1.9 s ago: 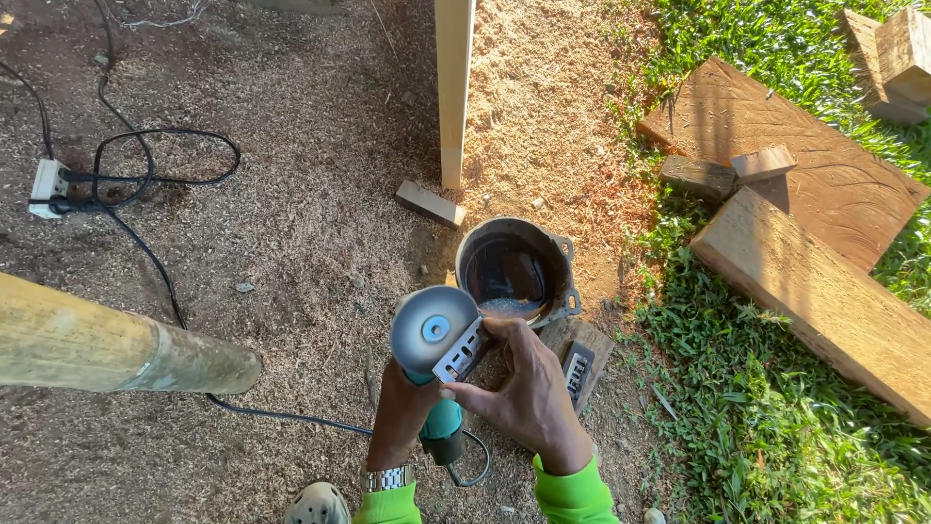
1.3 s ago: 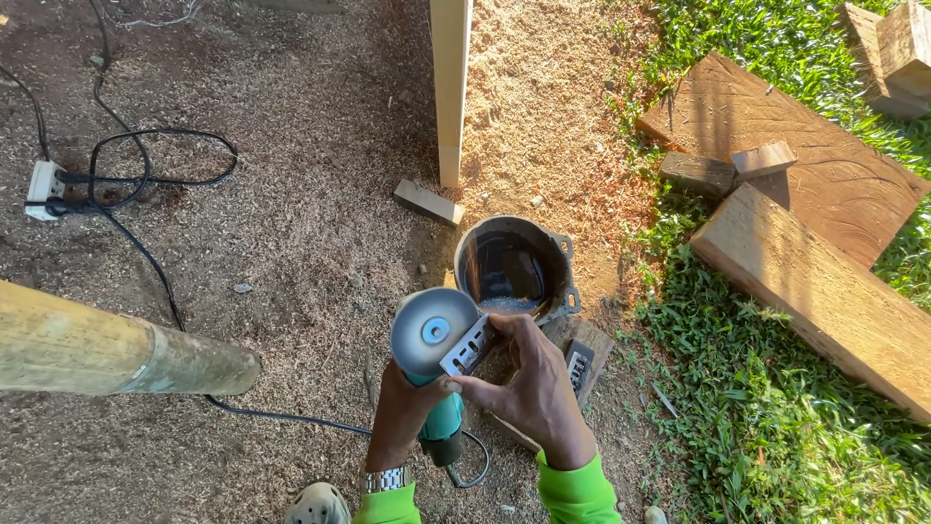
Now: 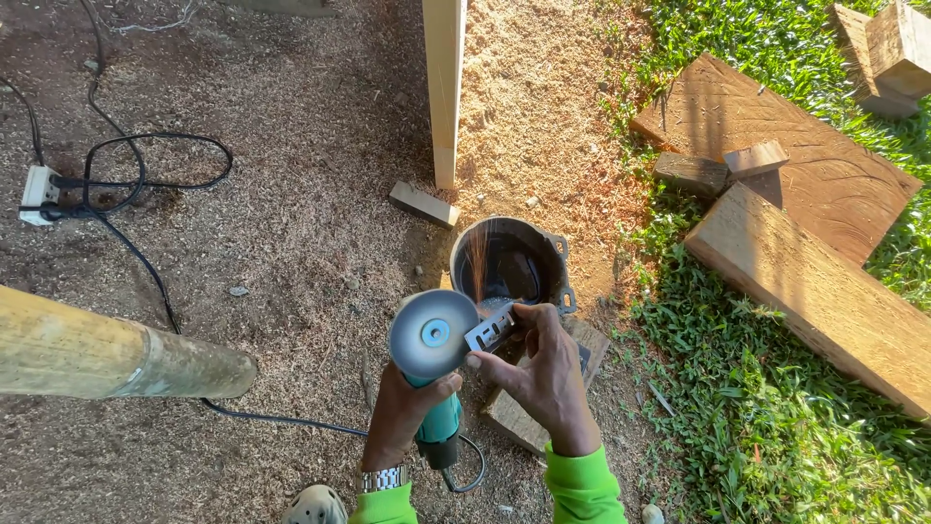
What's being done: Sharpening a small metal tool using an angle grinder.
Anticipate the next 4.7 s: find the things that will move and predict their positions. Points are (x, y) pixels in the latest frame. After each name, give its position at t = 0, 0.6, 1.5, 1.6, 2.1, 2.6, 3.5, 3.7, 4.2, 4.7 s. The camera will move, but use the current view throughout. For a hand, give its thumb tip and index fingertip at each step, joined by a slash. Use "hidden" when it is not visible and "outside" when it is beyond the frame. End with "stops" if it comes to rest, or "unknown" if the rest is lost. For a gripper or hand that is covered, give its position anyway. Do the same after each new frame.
slotted metal planer blade: (492, 329) (504, 321) (461, 354) (461, 354) (461, 353) (463, 350) (475, 342) (481, 338) (492, 330) (499, 326)
right hand: (471, 358)/(516, 311) (482, 348)/(527, 307) (444, 392)/(484, 318) (443, 391)/(484, 318) (443, 392)/(483, 318) (445, 390)/(486, 315) (458, 376)/(499, 315) (462, 370)/(504, 317) (470, 362)/(512, 313) (479, 354)/(523, 309)

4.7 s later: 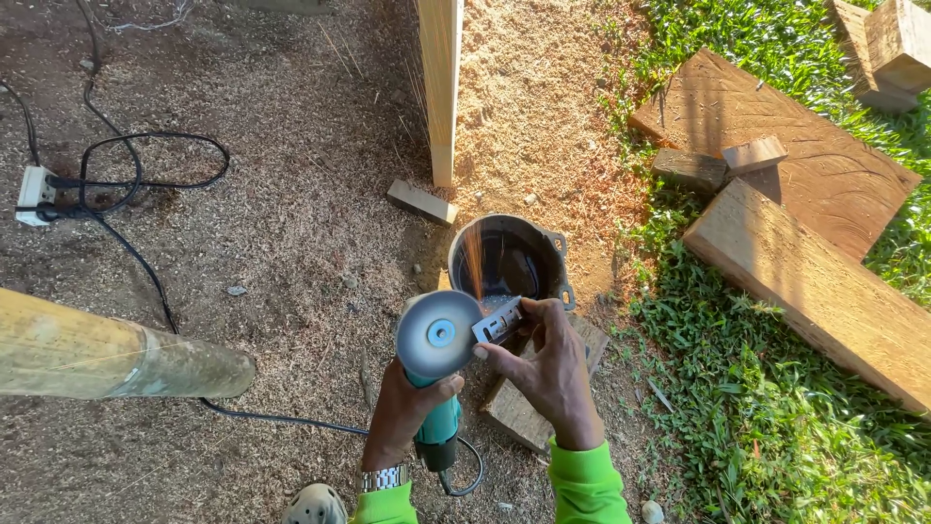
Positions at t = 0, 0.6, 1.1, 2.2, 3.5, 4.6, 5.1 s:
slotted metal planer blade: (499, 323) (513, 316) (611, 319) (460, 347) (466, 344) (486, 332) (497, 326)
left hand: (458, 381)/(452, 355) (461, 380)/(453, 351) (453, 375)/(446, 348) (452, 376)/(436, 334) (454, 378)/(440, 337) (454, 379)/(452, 350) (458, 380)/(447, 340)
right hand: (479, 351)/(523, 306) (490, 342)/(535, 304) (631, 347)/(634, 307) (441, 387)/(486, 314) (445, 382)/(491, 315) (466, 362)/(511, 312) (475, 353)/(521, 306)

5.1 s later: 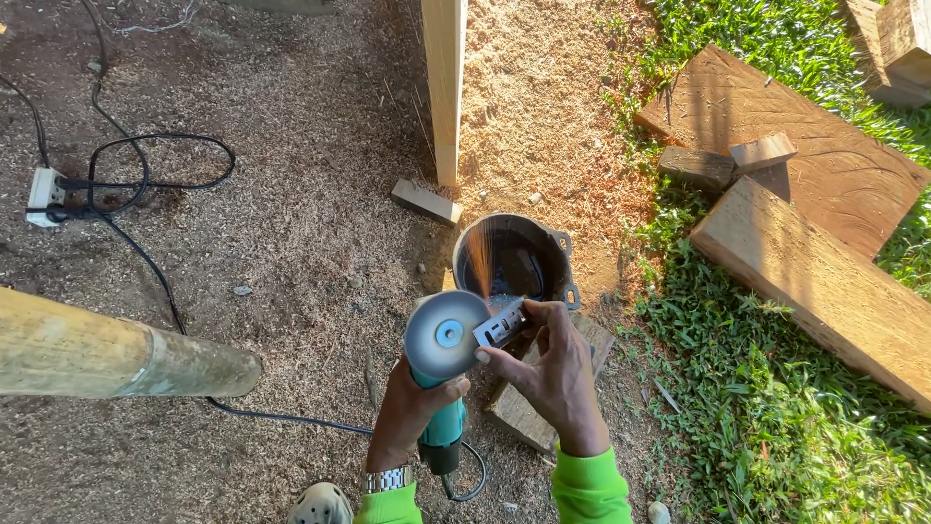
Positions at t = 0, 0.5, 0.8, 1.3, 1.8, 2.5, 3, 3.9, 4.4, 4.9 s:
teal angle grinder: (444, 368) (443, 368) (439, 363) (435, 362) (438, 364) (440, 366) (443, 369) (406, 356) stops
slotted metal planer blade: (502, 326) (516, 319) (472, 348) (465, 347) (468, 348) (482, 338) (498, 326) (501, 304) (490, 295) (508, 322)
left hand: (462, 380)/(452, 340) (461, 381)/(455, 347) (453, 380)/(450, 352) (457, 378)/(445, 340) (458, 380)/(445, 340) (459, 378)/(454, 345) (462, 381)/(453, 346) (433, 361)/(428, 338) (422, 353)/(420, 339) (430, 351)/(423, 335)
right hand: (479, 353)/(526, 306) (497, 348)/(541, 307) (454, 386)/(498, 317) (446, 387)/(491, 318) (449, 387)/(493, 317) (463, 370)/(505, 315) (478, 355)/(522, 308) (495, 316)/(517, 286) (490, 314)/(494, 278) (499, 307)/(496, 282)

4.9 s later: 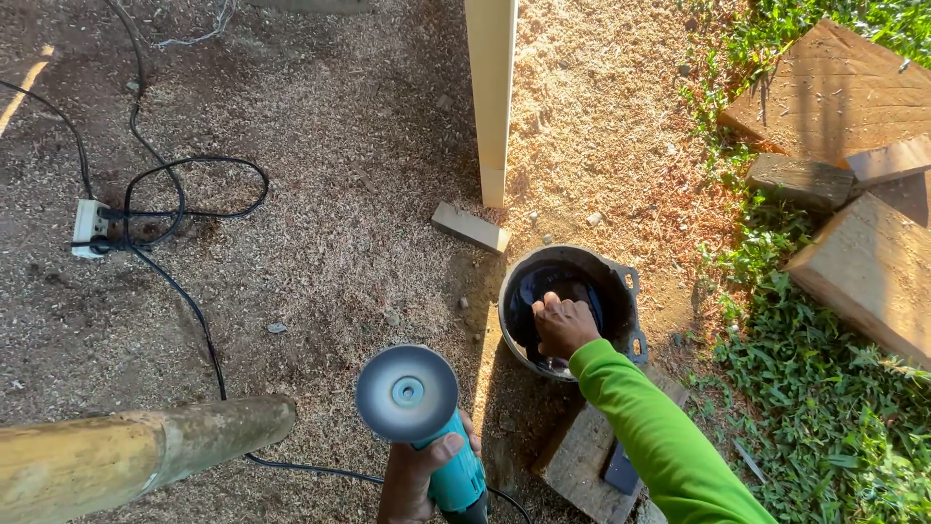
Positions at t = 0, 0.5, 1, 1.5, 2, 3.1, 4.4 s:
teal angle grinder: (425, 428) (426, 428) (461, 437) (460, 441) (458, 443) (472, 438) (472, 425)
slotted metal planer blade: (553, 357) (583, 323) (627, 369) (618, 390) (609, 397) (544, 426) (503, 438)
left hand: (456, 435)/(452, 398) (455, 438)/(455, 402) (491, 453)/(486, 414) (491, 462)/(486, 421) (489, 463)/(485, 422) (494, 456)/(483, 420) (487, 454)/(475, 399)
right hand: (544, 338)/(542, 310) (583, 299)/(586, 300) (668, 379)/(605, 358) (660, 393)/(602, 388) (648, 395)/(604, 382) (525, 479)/(567, 390) (477, 481)/(535, 407)

